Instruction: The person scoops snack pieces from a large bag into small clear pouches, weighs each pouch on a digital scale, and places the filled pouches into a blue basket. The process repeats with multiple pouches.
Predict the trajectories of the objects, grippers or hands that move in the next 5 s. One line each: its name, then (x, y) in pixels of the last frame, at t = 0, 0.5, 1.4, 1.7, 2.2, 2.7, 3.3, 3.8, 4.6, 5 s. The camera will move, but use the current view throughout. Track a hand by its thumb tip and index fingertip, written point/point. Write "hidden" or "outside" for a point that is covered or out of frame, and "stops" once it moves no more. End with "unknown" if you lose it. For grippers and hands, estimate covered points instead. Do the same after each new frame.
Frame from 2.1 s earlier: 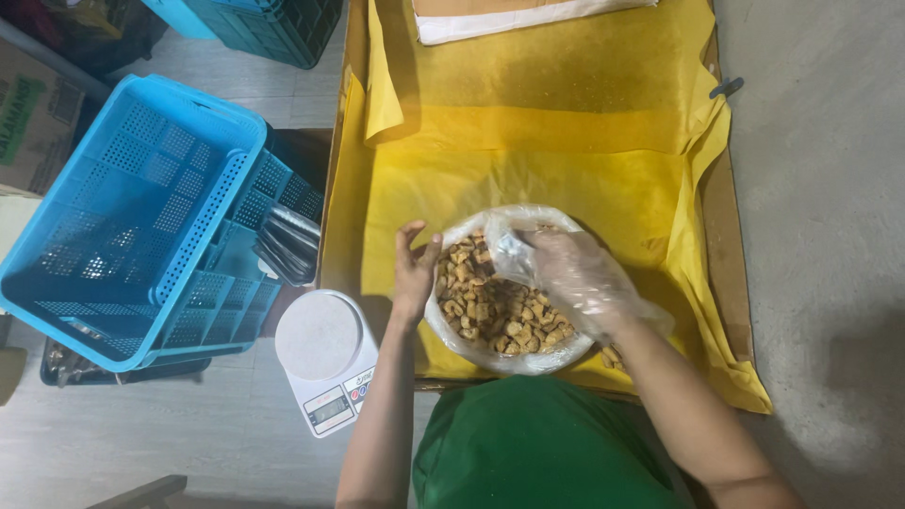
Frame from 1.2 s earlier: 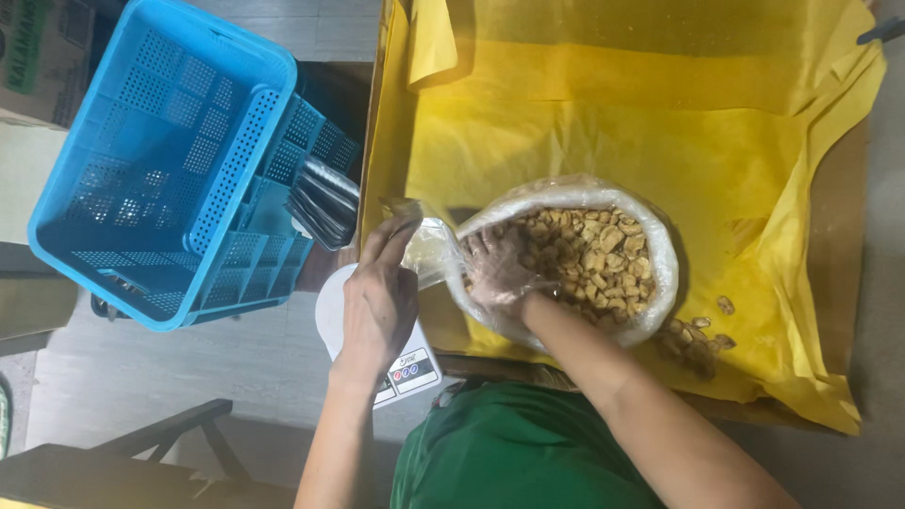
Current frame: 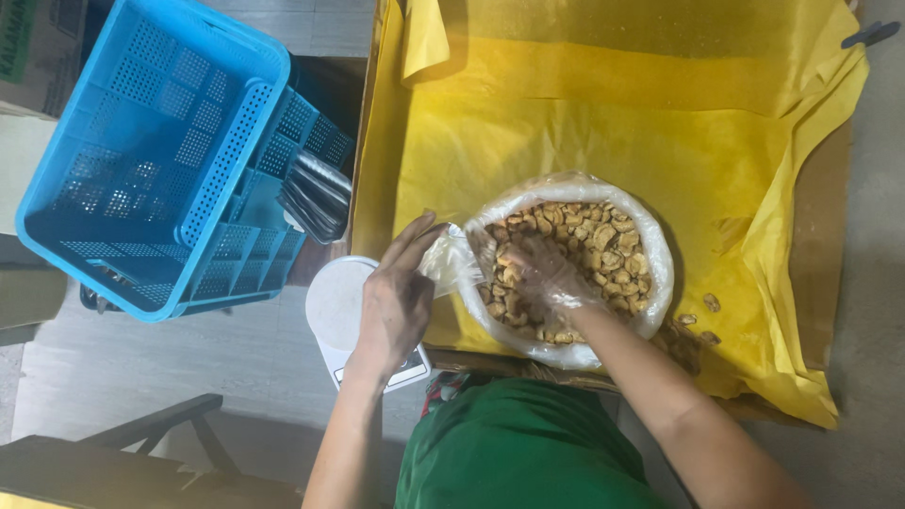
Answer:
clear foil-backed zip pouch: (448, 260) (556, 267) (572, 252) (506, 239) (483, 251) (480, 255) (572, 269) (585, 266) (527, 269) (511, 268)
handful of snack pieces: (523, 263) (635, 234) hidden hidden hidden hidden hidden hidden hidden hidden
handful of snack pieces: hidden hidden hidden hidden hidden (544, 279) (633, 239) (604, 252) hidden hidden
left hand: (417, 285)/(440, 230) (546, 294)/(548, 241) (559, 272)/(565, 229) (496, 262)/(493, 218) (470, 277)/(465, 233) (471, 281)/(463, 230) (576, 286)/(557, 234) (588, 287)/(571, 235) (504, 292)/(510, 243) (489, 294)/(493, 246)
right hand: (515, 283)/(499, 250) (613, 244)/(626, 211) (644, 203)/(665, 175) (534, 335)/(518, 282) (532, 302)/(514, 272) (546, 302)/(529, 280) (662, 251)/(659, 215) (635, 249)/(616, 226) (602, 297)/(614, 254) (559, 280)/(572, 238)

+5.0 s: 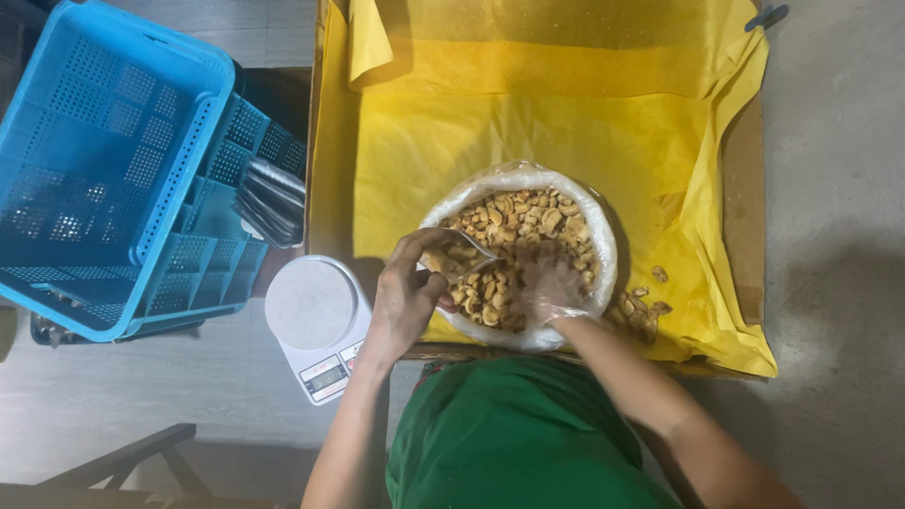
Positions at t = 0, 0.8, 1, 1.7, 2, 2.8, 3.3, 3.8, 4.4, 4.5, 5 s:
clear foil-backed zip pouch: (458, 254) (449, 258) (457, 254) (521, 241) (517, 256) (491, 316) (481, 305) (464, 304) (506, 252) (511, 252) (522, 251)
left hand: (438, 280)/(441, 235) (431, 287)/(435, 236) (441, 290)/(443, 232) (525, 269)/(521, 221) (498, 279)/(509, 238) (446, 331)/(462, 283) (453, 321)/(458, 276) (443, 329)/(444, 275) (505, 279)/(507, 226) (511, 276)/(518, 224) (510, 268)/(523, 229)
right hand: (516, 271)/(526, 230) (516, 285)/(507, 247) (531, 268)/(531, 244) (564, 209)/(549, 186) (626, 200)/(607, 174) (443, 192)/(447, 184) (495, 246)/(493, 208) (507, 252)/(492, 237) (536, 229)/(510, 216) (557, 238)/(529, 212) (609, 231)/(596, 198)

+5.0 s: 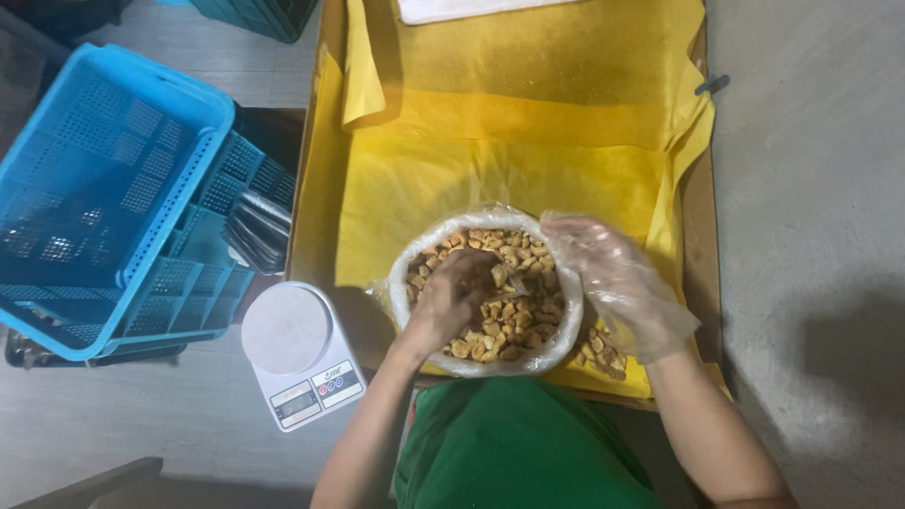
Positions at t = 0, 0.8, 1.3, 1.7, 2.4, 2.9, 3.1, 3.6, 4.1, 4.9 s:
clear foil-backed zip pouch: (499, 279) (249, 334) (234, 341) (245, 341) (245, 341) (245, 341) (245, 341) (250, 345) (273, 248) (457, 354)
single snack piece: hidden hidden hidden hidden (434, 293) (265, 321) (186, 368) hidden hidden hidden
left hand: (482, 293)/(495, 257) (169, 372)/(163, 338) (123, 376)/(79, 357) (163, 363)/(41, 340) (128, 423)/outside (131, 414)/(13, 384) (123, 431)/(8, 404) (186, 415)/(153, 370) (153, 248)/(153, 254) (415, 302)/(404, 301)
right hand: (570, 260)/(560, 230) (501, 295)/(490, 277) (491, 302)/(487, 289) (486, 292)/(481, 277) (439, 300)/(436, 299) (328, 323)/(301, 291) (214, 372)/(221, 350) (182, 347)/(189, 326) (389, 337)/(364, 313) (483, 352)/(414, 283)

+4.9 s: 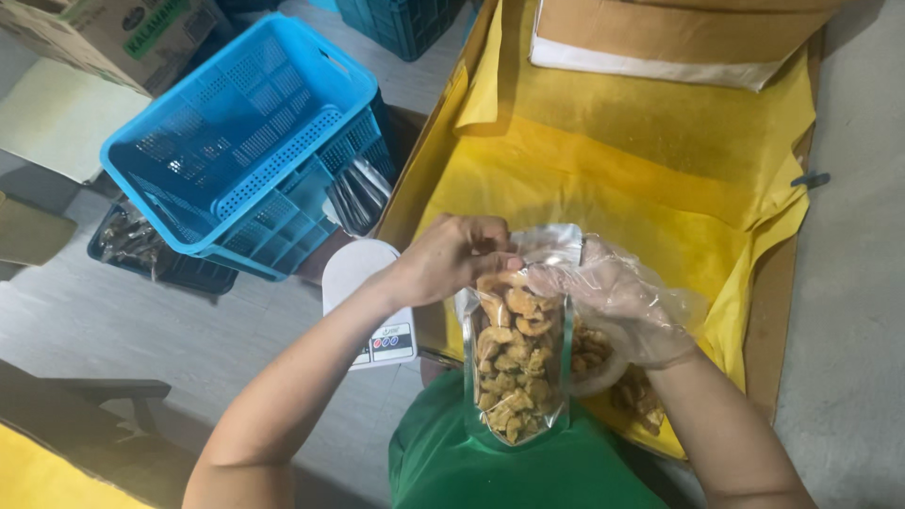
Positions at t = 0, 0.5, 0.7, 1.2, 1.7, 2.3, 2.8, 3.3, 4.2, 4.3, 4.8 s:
clear foil-backed zip pouch: (518, 339) (522, 359) (519, 355) (522, 358) (532, 362) (514, 364) (524, 373) (471, 370) (303, 214) (323, 225) (338, 221)
left hand: (518, 265)/(503, 266) (497, 304)/(488, 306) (504, 293)/(495, 291) (529, 282)/(544, 253) (517, 297)/(495, 300) (540, 292)/(546, 270) (471, 316)/(460, 303) (391, 317)/(427, 258) (284, 197)/(290, 172) (308, 209)/(315, 183) (323, 206)/(333, 202)
right hand: (587, 302)/(540, 236) (542, 295)/(519, 255) (557, 305)/(534, 238) (571, 282)/(547, 265) (640, 322)/(590, 283) (561, 283)/(538, 269) (579, 305)/(546, 280) (476, 288)/(464, 295) (299, 164)/(301, 160) (305, 162)/(306, 160) (323, 146)/(330, 145)

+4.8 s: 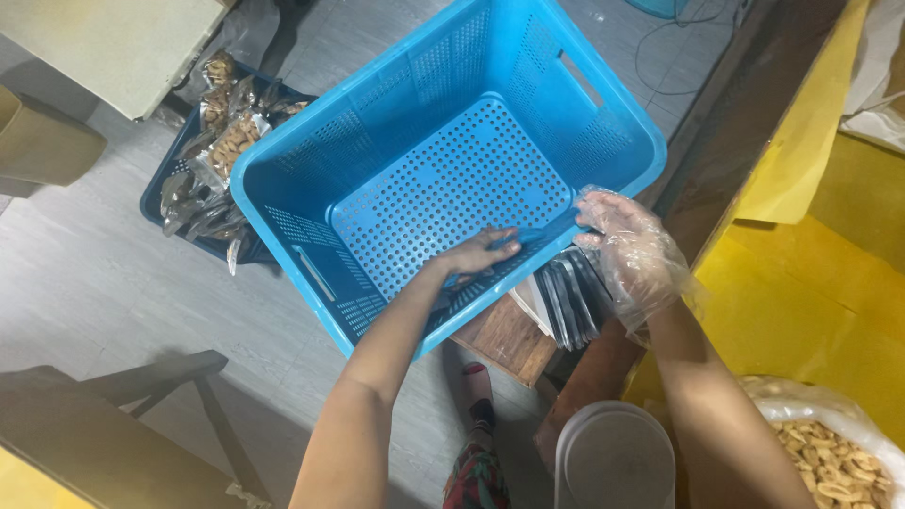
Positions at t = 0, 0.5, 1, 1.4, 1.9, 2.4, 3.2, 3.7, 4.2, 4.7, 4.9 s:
clear foil-backed zip pouch: hidden (537, 284) (559, 276) (756, 367) outside outside outside outside outside outside outside
left hand: (512, 246)/(512, 230) (556, 302)/(539, 293) (556, 281)/(554, 273) (798, 417)/(784, 412) (877, 438)/(879, 424) outside (876, 389)/(842, 317) (833, 385)/(827, 359) (800, 378)/(804, 365) (903, 419)/(861, 368) (897, 414)/(893, 393)
right hand: (593, 209)/(587, 196) (671, 267)/(659, 254) (795, 422)/(787, 378) (881, 459)/(828, 436) outside/(897, 461) outside/(904, 443) outside outside outside outside outside

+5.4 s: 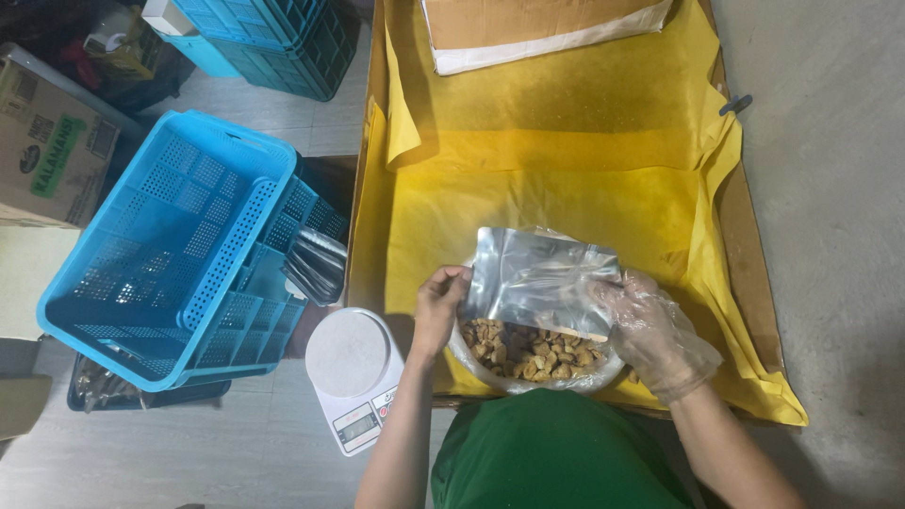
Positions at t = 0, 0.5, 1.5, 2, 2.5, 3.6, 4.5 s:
clear foil-backed zip pouch: (542, 281) (551, 284) (557, 273) (420, 252) (425, 253) (466, 301) (507, 299)
handful of snack pieces: hidden hidden hidden hidden hidden (537, 273) (571, 271)
left hand: (464, 276)/(468, 275) (466, 282)/(469, 272) (528, 302)/(536, 289) (390, 266)/(419, 221) (400, 270)/(414, 230) (436, 318)/(456, 277) (479, 318)/(496, 271)
right hand: (596, 291)/(593, 282) (612, 290)/(600, 282) (571, 292)/(551, 267) (602, 348)/(605, 336) (613, 354)/(604, 347) (502, 305)/(511, 257) (562, 282)/(563, 244)

